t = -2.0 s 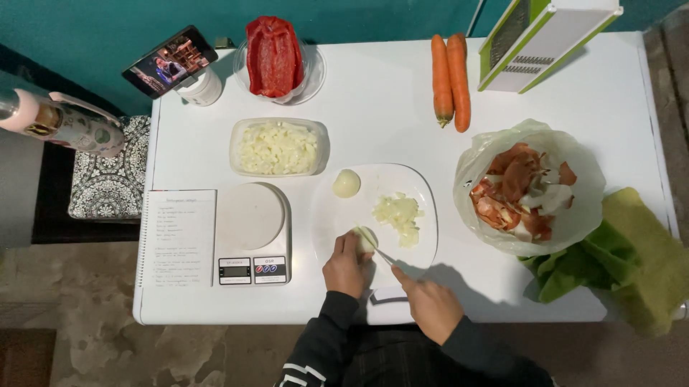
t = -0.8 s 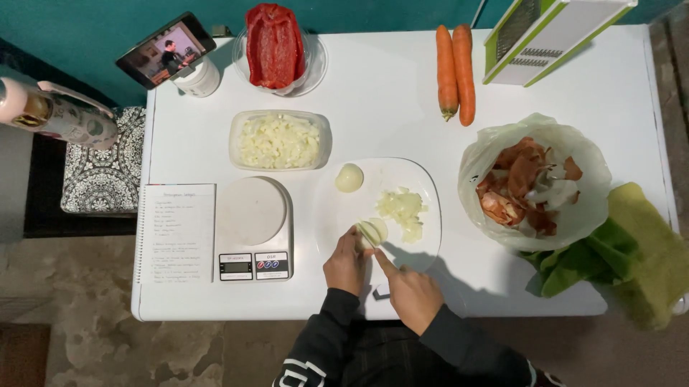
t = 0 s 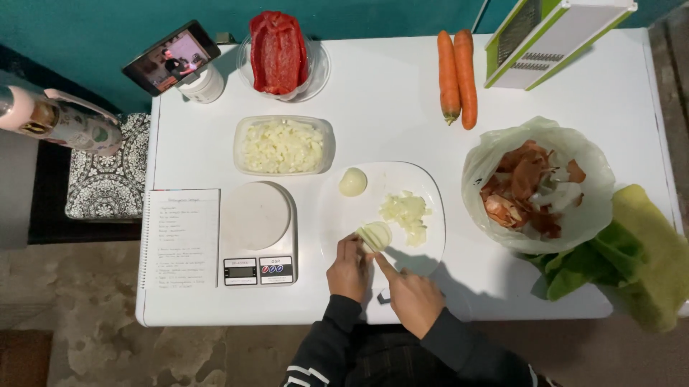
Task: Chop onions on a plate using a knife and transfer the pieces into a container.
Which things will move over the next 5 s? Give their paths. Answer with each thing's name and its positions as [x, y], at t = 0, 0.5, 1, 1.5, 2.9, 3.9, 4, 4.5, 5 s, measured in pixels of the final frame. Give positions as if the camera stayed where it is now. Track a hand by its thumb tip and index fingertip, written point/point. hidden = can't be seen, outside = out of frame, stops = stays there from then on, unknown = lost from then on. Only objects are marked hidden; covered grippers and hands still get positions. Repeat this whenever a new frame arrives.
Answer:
small knife with blue handle: [375, 249] [369, 244] [373, 250] [390, 269] [394, 271] [421, 265] [416, 262] [394, 241] [400, 249]
left hand: [371, 252]/[359, 244] [365, 253]/[359, 244] [367, 255]/[357, 243] [369, 256]/[355, 244] [368, 256]/[355, 240] [370, 240]/[382, 225] [369, 243]/[374, 224] [382, 239]/[368, 218] [381, 241]/[368, 221]
right hand: [400, 287]/[381, 252] [390, 281]/[373, 245] [397, 286]/[378, 252] [424, 308]/[402, 272] [426, 304]/[405, 274] [436, 299]/[428, 270] [432, 297]/[424, 267] [409, 274]/[401, 245] [423, 282]/[408, 250]

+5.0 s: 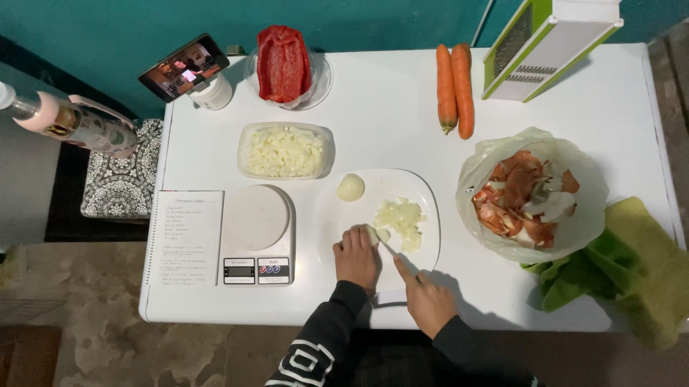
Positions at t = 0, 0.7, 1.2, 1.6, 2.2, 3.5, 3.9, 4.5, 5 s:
small knife with blue handle: [392, 254] [375, 243] [395, 253] [393, 255] [376, 244] [370, 241] [391, 265] [370, 246] [372, 248]
left hand: [373, 246]/[361, 226] [371, 250]/[357, 226] [368, 248]/[355, 227] [371, 245]/[357, 226] [367, 244]/[353, 230] [361, 247]/[351, 238] stops
right hand: [414, 288]/[399, 255] [385, 263]/[393, 251] [405, 272]/[414, 270] [411, 281]/[416, 267] [384, 267]/[394, 256] [387, 266]/[390, 251] [404, 290]/[416, 272] [383, 271]/[387, 263] [385, 275]/[389, 269]

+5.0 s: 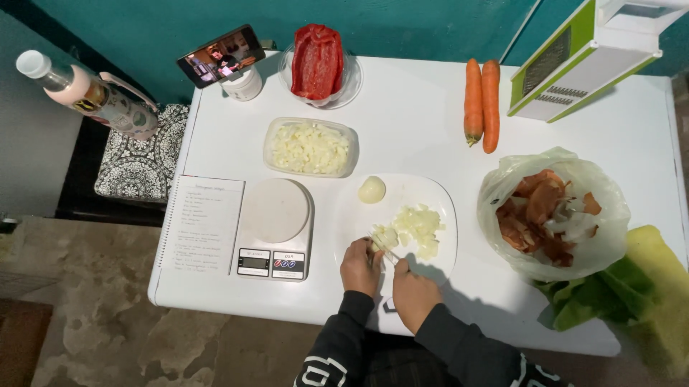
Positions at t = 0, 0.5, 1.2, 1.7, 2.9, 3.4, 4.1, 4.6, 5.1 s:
small knife with blue handle: [391, 255] [392, 256] [394, 258] [400, 262] [398, 262] [409, 274] [402, 268] [401, 261] [409, 271]
left hand: [382, 253]/[370, 243] [382, 253]/[371, 243] [383, 254]/[373, 243] [383, 254]/[372, 244] [382, 255]/[371, 242] [382, 257]/[379, 246] [390, 258]/[384, 245] [386, 253]/[384, 251] [384, 250]/[381, 246]
right hand: [402, 283]/[406, 277] [404, 286]/[408, 274] [408, 279]/[416, 268] [419, 289]/[422, 274] [405, 283]/[414, 278] [421, 290]/[429, 289] [408, 286]/[417, 283] [409, 285]/[418, 282] [425, 292]/[431, 289]

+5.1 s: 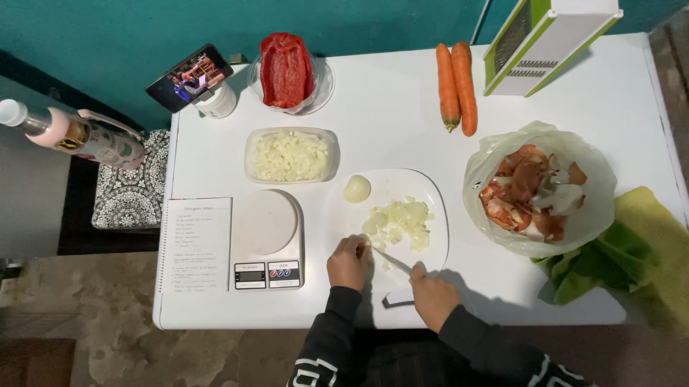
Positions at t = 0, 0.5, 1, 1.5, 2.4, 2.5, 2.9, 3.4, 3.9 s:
small knife with blue handle: [396, 263] [392, 262] [388, 230] [388, 247] [399, 272] [403, 271] [413, 275] [436, 250] [430, 238]
left hand: [367, 246]/[364, 242] [333, 265]/[337, 248] [350, 250]/[349, 221] [350, 237]/[356, 213] [341, 257]/[342, 236] [342, 257]/[342, 237] [345, 256]/[341, 238] [344, 260]/[343, 241] [370, 246]/[369, 226]
right hand: [414, 283]/[421, 279] [409, 282]/[417, 277] [397, 246]/[407, 245] [397, 269]/[408, 268] [410, 292]/[420, 291] [417, 289]/[426, 287] [429, 291]/[439, 288] [451, 261]/[457, 257] [446, 251]/[453, 252]

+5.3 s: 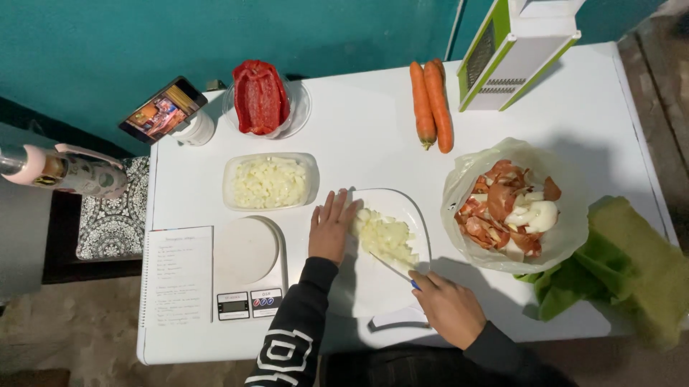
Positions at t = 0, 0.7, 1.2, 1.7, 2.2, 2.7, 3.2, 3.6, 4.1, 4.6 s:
small knife with blue handle: [401, 274] [392, 290] [386, 285] [378, 279] [382, 279] [377, 275] [392, 294] [371, 276] [383, 289] [367, 278]
peeled onion piece: [342, 210] [360, 272] [364, 275] [361, 273] [362, 274] [362, 274] [364, 273] [362, 273] stops
left hand: [337, 224]/[353, 198] [366, 285]/[350, 257] [368, 292]/[357, 264] [367, 288]/[351, 264] [366, 287]/[350, 266] [361, 290]/[353, 265] [359, 292]/[366, 265] [361, 289]/[345, 262] [357, 289]/[350, 262] [355, 288]/[347, 268]
right hand: [416, 294]/[414, 274] [409, 312]/[398, 278] [412, 312]/[397, 287] [402, 310]/[388, 281] [407, 309]/[389, 278] [408, 309]/[383, 275] [430, 327]/[401, 295] [407, 314]/[382, 279] [417, 321]/[391, 290] [395, 313]/[372, 280]

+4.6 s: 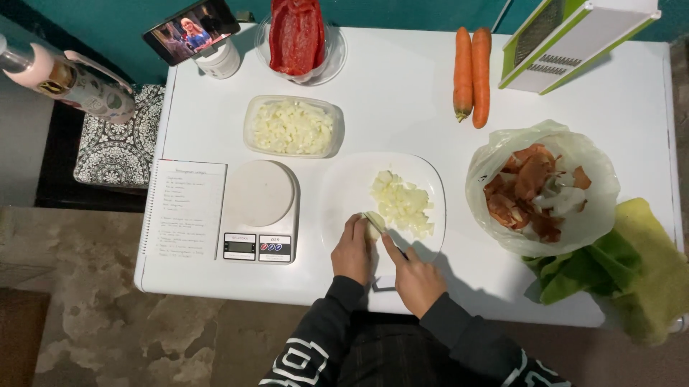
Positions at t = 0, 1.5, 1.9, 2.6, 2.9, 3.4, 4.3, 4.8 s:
small knife with blue handle: [382, 231] [395, 244] [392, 246] [393, 248] [396, 249] [411, 223] [399, 250] [384, 232]
right hand: [406, 268]/[387, 233] [412, 277]/[409, 240] [406, 274]/[409, 243] [404, 279]/[410, 248] [405, 279]/[412, 250] [422, 254]/[424, 239] [413, 278]/[414, 264] [408, 276]/[393, 233]

